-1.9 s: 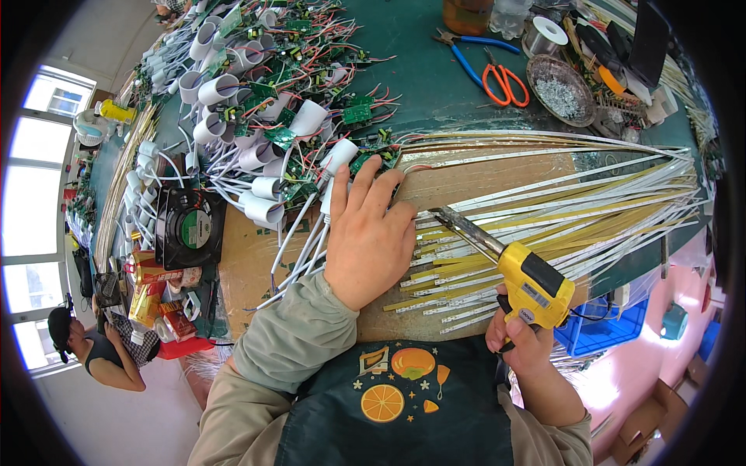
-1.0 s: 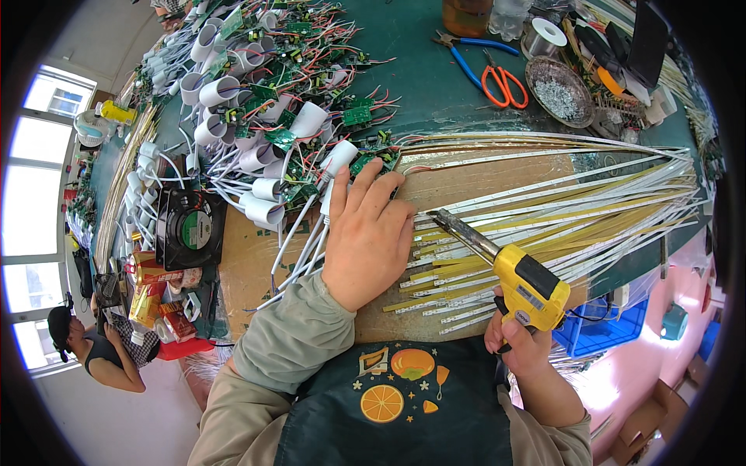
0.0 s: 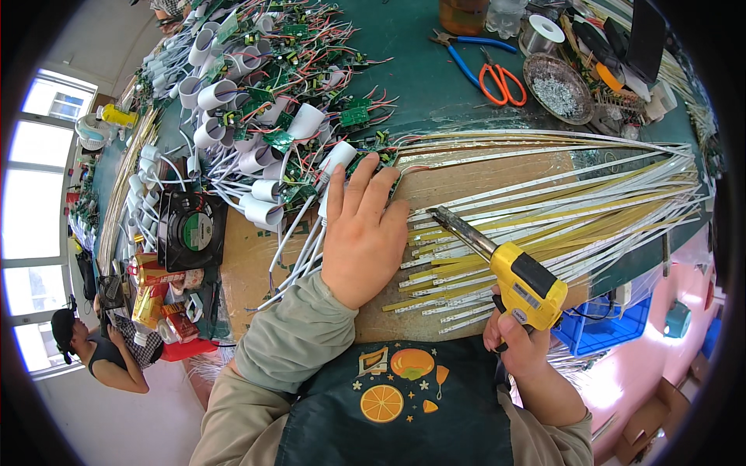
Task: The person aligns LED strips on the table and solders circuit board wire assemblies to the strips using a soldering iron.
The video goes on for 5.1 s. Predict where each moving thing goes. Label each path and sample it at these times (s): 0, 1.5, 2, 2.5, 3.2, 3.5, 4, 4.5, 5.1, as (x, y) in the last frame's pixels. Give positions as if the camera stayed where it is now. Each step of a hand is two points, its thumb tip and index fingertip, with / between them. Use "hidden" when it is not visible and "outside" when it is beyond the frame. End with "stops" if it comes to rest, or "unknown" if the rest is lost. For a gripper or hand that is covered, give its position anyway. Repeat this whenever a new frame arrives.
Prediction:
yellow soldering gun: (513, 270) (505, 267) (513, 268) (543, 268) (542, 267) (550, 270) (558, 274) stops
long white LED strip: (543, 179) (543, 179) (544, 179) (545, 178) (548, 178) (549, 176) (552, 140) (547, 145) (547, 145)
left hand: (399, 216)/(402, 207) (403, 215)/(402, 211) (404, 215)/(403, 212) (403, 215)/(402, 213) (402, 215)/(401, 213) (400, 217)/(400, 215) (403, 138)/(402, 132) (397, 203)/(401, 192) (282, 218)/(273, 200)
right hand: (501, 316)/(498, 285) (493, 318)/(491, 290) (498, 319)/(494, 282) (521, 319)/(519, 276) (523, 317)/(520, 275) (527, 319)/(522, 274) (534, 323)/(526, 275) stops

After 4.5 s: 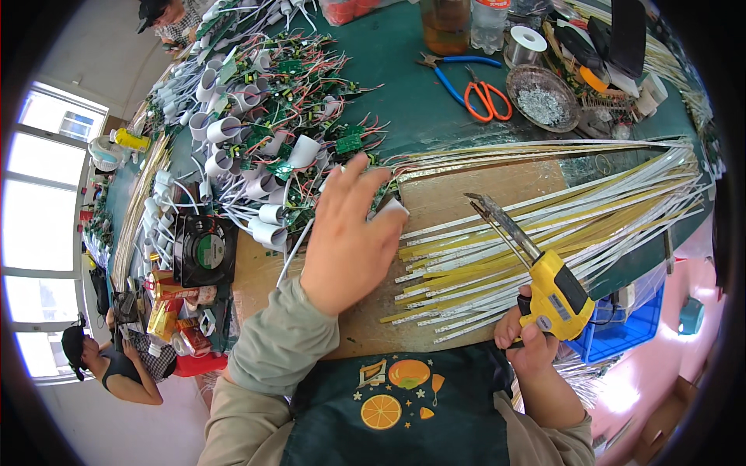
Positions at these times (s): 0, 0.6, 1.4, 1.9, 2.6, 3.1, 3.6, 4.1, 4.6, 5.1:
yellow soldering gun: (550, 280) (552, 277) (550, 277) (549, 276) (548, 275) (546, 276) (546, 276) (545, 276) (545, 277) (533, 280)
white cap with circuit board and wires: (268, 234) (271, 239) (325, 293) (330, 296) (323, 286) (330, 287) (331, 286) stops
left hand: (387, 223)/(390, 212) (283, 241)/(274, 224) (352, 301)/(358, 279) (378, 294)/(379, 278) (368, 271)/(376, 256) (380, 251)/(384, 244) (381, 242)/(374, 245) (384, 241)/(377, 242) (394, 238)/(392, 237) (385, 245)/(382, 242)

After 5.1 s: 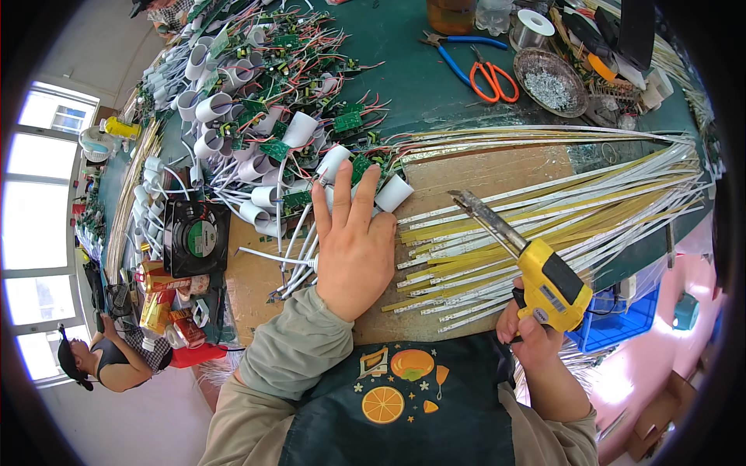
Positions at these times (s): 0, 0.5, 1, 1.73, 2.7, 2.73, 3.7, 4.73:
yellow soldering gun: (541, 269) (493, 269) (491, 269) (507, 268) stops
right hand: (522, 323)/(518, 276) (489, 321)/(484, 292) (486, 319)/(483, 299) (500, 320)/(493, 282) stops

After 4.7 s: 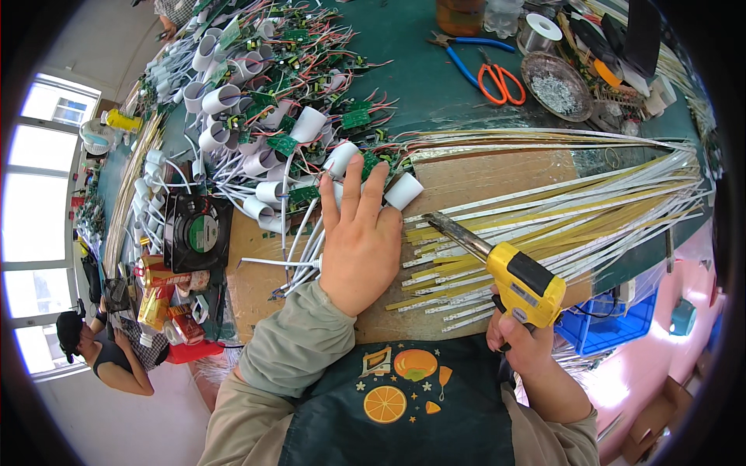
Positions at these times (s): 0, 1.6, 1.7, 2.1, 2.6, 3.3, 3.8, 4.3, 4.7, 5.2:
left hand: (395, 224)/(385, 222) (394, 225)/(389, 223) (396, 224)/(386, 222) (395, 223)/(387, 221) (394, 224)/(386, 223) (381, 255)/(374, 248) (392, 236)/(385, 226) (393, 229)/(387, 226) (387, 239)/(379, 231) (384, 239)/(374, 229)

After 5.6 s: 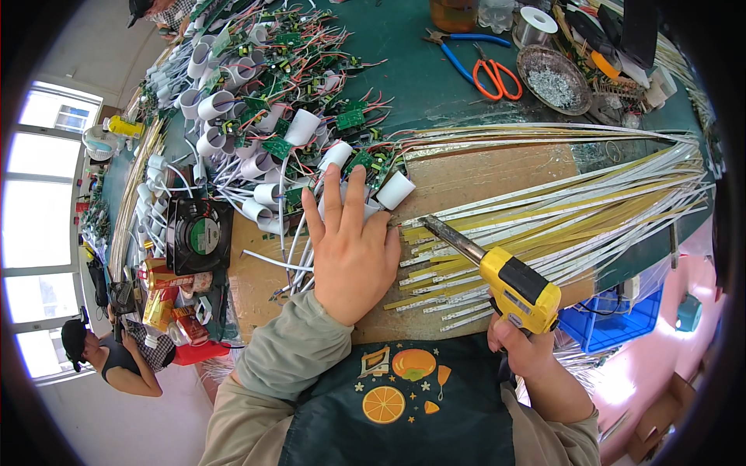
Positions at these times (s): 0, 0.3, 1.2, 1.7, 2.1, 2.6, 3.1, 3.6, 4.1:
yellow soldering gun: (502, 274) (501, 273) (501, 273) (503, 274) (503, 274) (493, 275) (502, 276) (540, 268) (544, 266)
left hand: (389, 233)/(382, 220) (389, 228)/(383, 222) (391, 238)/(393, 232) (398, 225)/(390, 223) stops
right hand: (494, 328)/(498, 288) (494, 329)/(498, 288) (494, 329)/(497, 288) (495, 329)/(496, 291) (494, 330)/(498, 290) (485, 332)/(489, 301) (491, 330)/(492, 290) (520, 320)/(518, 276) (523, 319)/(521, 273)

